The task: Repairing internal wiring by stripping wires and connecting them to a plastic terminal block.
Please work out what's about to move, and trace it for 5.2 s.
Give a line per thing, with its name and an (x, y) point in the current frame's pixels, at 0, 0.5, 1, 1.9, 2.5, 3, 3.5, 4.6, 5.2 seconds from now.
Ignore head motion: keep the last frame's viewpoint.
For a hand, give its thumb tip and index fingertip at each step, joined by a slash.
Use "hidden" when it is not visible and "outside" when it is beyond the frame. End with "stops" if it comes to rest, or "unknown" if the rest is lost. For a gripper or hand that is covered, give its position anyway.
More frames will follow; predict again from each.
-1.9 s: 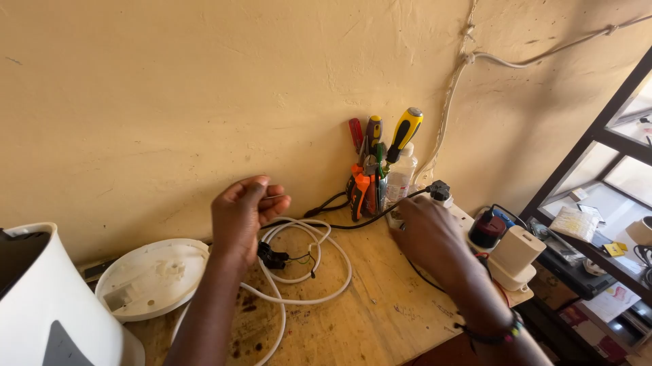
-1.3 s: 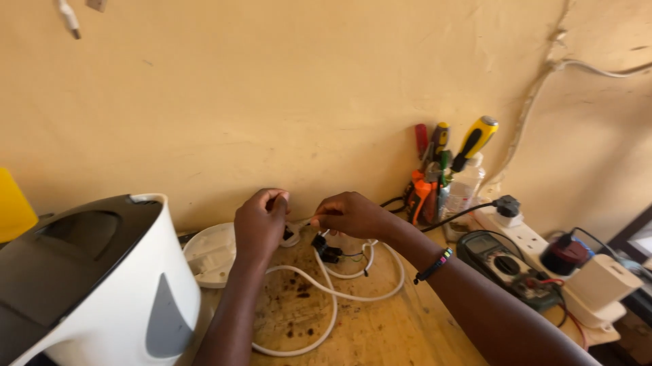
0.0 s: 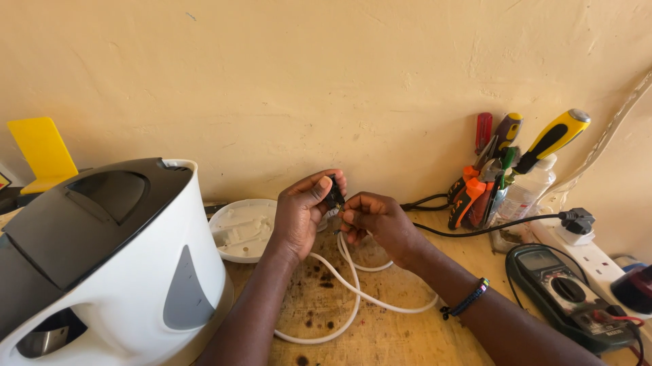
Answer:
left hand: (330, 178)/(336, 170) (331, 182)/(337, 170) (336, 186)/(341, 168) (300, 164)/(336, 199) (302, 161)/(339, 198) (308, 159)/(342, 199) (302, 160)/(337, 196) (295, 156)/(342, 174) (332, 170)/(347, 163)
right hand: (345, 214)/(339, 216) (345, 212)/(339, 211) (340, 208)/(335, 219) (336, 221)/(341, 239) (335, 222)/(350, 238) (337, 224)/(353, 243) (331, 223)/(341, 242) (334, 212)/(324, 221) (341, 207)/(329, 212)

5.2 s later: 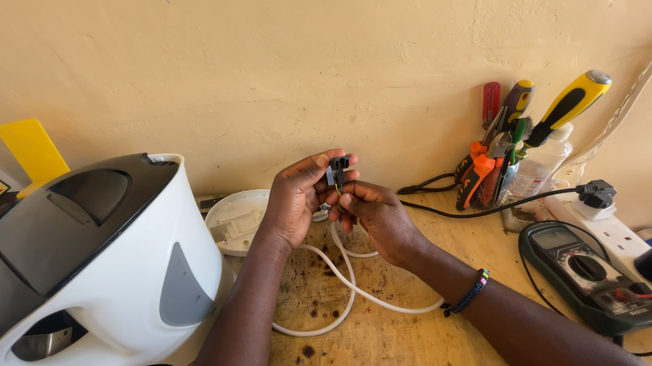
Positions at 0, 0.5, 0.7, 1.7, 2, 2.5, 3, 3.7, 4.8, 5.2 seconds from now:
black plastic terminal block: (337, 172) (339, 172) (345, 163) (356, 190) (354, 188) (340, 168) (346, 176) (343, 184) (342, 191) (334, 192)
black-handled metal tweezers: hidden hidden hidden hidden hidden hidden hidden (516, 158) (400, 160) (393, 188)
left hand: (327, 155)/(344, 147) (328, 159)/(341, 143) (317, 150)/(334, 141) (353, 213)/(356, 158) (350, 212)/(352, 157) (325, 161)/(333, 153) (336, 169)/(346, 158) (337, 171)/(349, 163) (371, 219)/(350, 174) (360, 215)/(348, 175)
right hand: (341, 194)/(328, 200) (345, 192)/(337, 198) (354, 186)/(347, 188) (370, 187)/(349, 178) (367, 190)/(348, 181) (433, 161)/(429, 161) (507, 158)/(514, 154) (544, 124)/(545, 119) (379, 163)/(385, 162) (374, 177)/(367, 180)

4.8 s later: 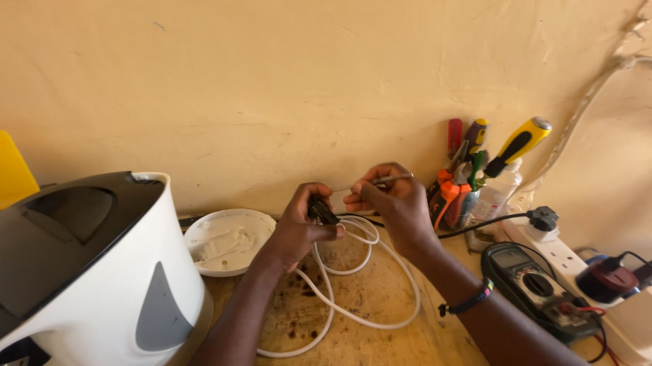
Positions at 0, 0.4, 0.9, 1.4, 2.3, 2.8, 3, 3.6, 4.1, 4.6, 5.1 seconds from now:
black plastic terminal block: (322, 210) (314, 211) (303, 204) (306, 208) (310, 210) (312, 212) (316, 213) (314, 211) (315, 212) (324, 219) (316, 208)
black-handled metal tweezers: (377, 183) (370, 208) (338, 216) (332, 221) (332, 224) (333, 224) (335, 225) (334, 222) (334, 223) (338, 225) (338, 218)
left hand: (349, 238)/(329, 194) (339, 233)/(327, 195) (322, 230)/(320, 184) (318, 230)/(327, 189) (320, 230)/(330, 187) (322, 231)/(335, 190) (327, 235)/(339, 191) (329, 234)/(334, 187) (328, 232)/(335, 191) (338, 240)/(349, 195) (325, 230)/(335, 189)
right hand: (358, 185)/(363, 184) (353, 198)/(346, 201) (348, 214)/(323, 199) (334, 233)/(327, 221) (334, 226)/(324, 222) (335, 228)/(324, 224) (337, 228)/(327, 226) (335, 225)/(332, 224) (336, 229)/(333, 230) (338, 225)/(335, 231) (338, 214)/(331, 222)

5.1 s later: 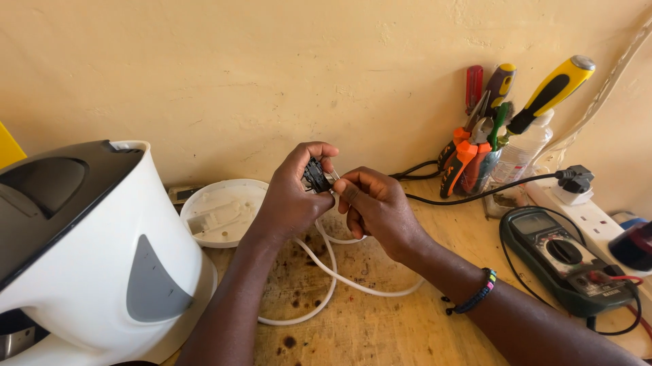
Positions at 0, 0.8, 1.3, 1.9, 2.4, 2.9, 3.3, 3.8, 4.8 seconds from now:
black plastic terminal block: (316, 176) (321, 180) (323, 180) (322, 179) (325, 184) (324, 180) (324, 181) (324, 179) (337, 188)
black-handled metal tweezers: (340, 186) (341, 190) (352, 203) (352, 203) (345, 186) (344, 188) (342, 187) (356, 175) (355, 180)
left hand: (326, 199)/(335, 155) (339, 192)/(339, 158) (343, 197)/(344, 159) (339, 192)/(344, 153) (332, 201)/(350, 152) (335, 208)/(352, 149) (337, 205)/(351, 151) (338, 200)/(346, 147) (346, 208)/(360, 152)
right hand: (340, 182)/(333, 190) (342, 191)/(335, 199) (341, 188)/(338, 199) (342, 185)/(338, 200) (344, 189)/(343, 199) (343, 188)/(338, 202) (343, 187)/(336, 202) (341, 179)/(341, 180) (353, 180)/(353, 184)

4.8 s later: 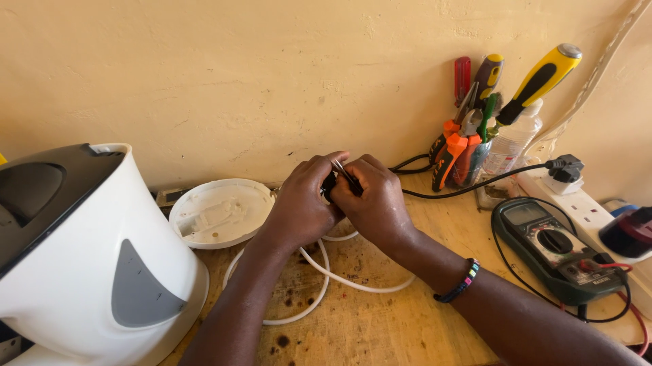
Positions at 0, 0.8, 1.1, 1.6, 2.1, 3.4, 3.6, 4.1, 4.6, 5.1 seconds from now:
black plastic terminal block: (328, 184) (313, 168) (313, 166) (318, 169) (316, 166) (312, 167) (303, 163) (308, 167) stops
black-handled metal tweezers: (346, 176) (343, 164) (335, 172) (348, 179) (348, 185) (337, 174) (330, 176) stops
left hand: (337, 204)/(349, 147) (330, 185)/(325, 127) (333, 182)/(326, 134) (332, 186)/(334, 142) (333, 181)/(334, 138) (331, 185)/(331, 149) (320, 178)/(319, 144) (323, 182)/(326, 150) (336, 178)/(323, 145) (334, 179)/(327, 152)
right hand: (344, 176)/(344, 180) (340, 171)/(337, 168) (340, 178)/(336, 177) (345, 168)/(336, 175) (343, 170)/(335, 177) stops

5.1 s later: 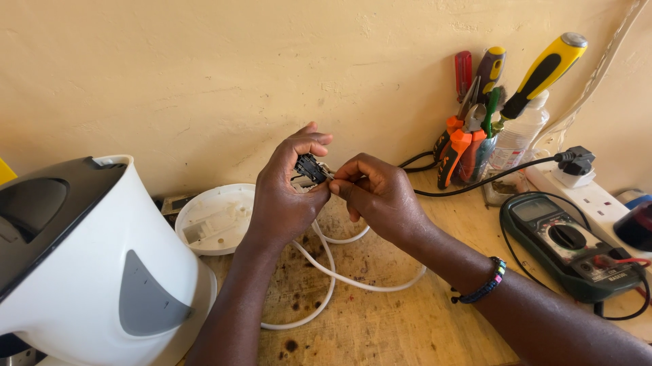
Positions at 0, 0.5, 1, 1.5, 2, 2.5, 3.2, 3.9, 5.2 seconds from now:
black plastic terminal block: (311, 169) (310, 168) (302, 166) (298, 166) (298, 165) (300, 166) (324, 173) (315, 185) (319, 195)
black-handled metal tweezers: (333, 178) (336, 175) (344, 169) (337, 173) (338, 172) (337, 171) (374, 178) (380, 141) (364, 176)
left hand: (335, 181)/(326, 155) (338, 180)/(322, 155) (329, 184)/(314, 151) (280, 136)/(319, 156) (281, 136)/(319, 151) (289, 137)/(319, 146) (343, 187)/(322, 158) (326, 184)/(328, 154) (320, 194)/(344, 162)
right hand: (337, 185)/(335, 183) (338, 181)/(337, 178) (345, 170)/(342, 173) (336, 178)/(334, 178) (337, 175)/(333, 178) (338, 176)/(333, 178) (363, 151)/(356, 146) (348, 162)/(344, 157) (335, 200)/(333, 193)

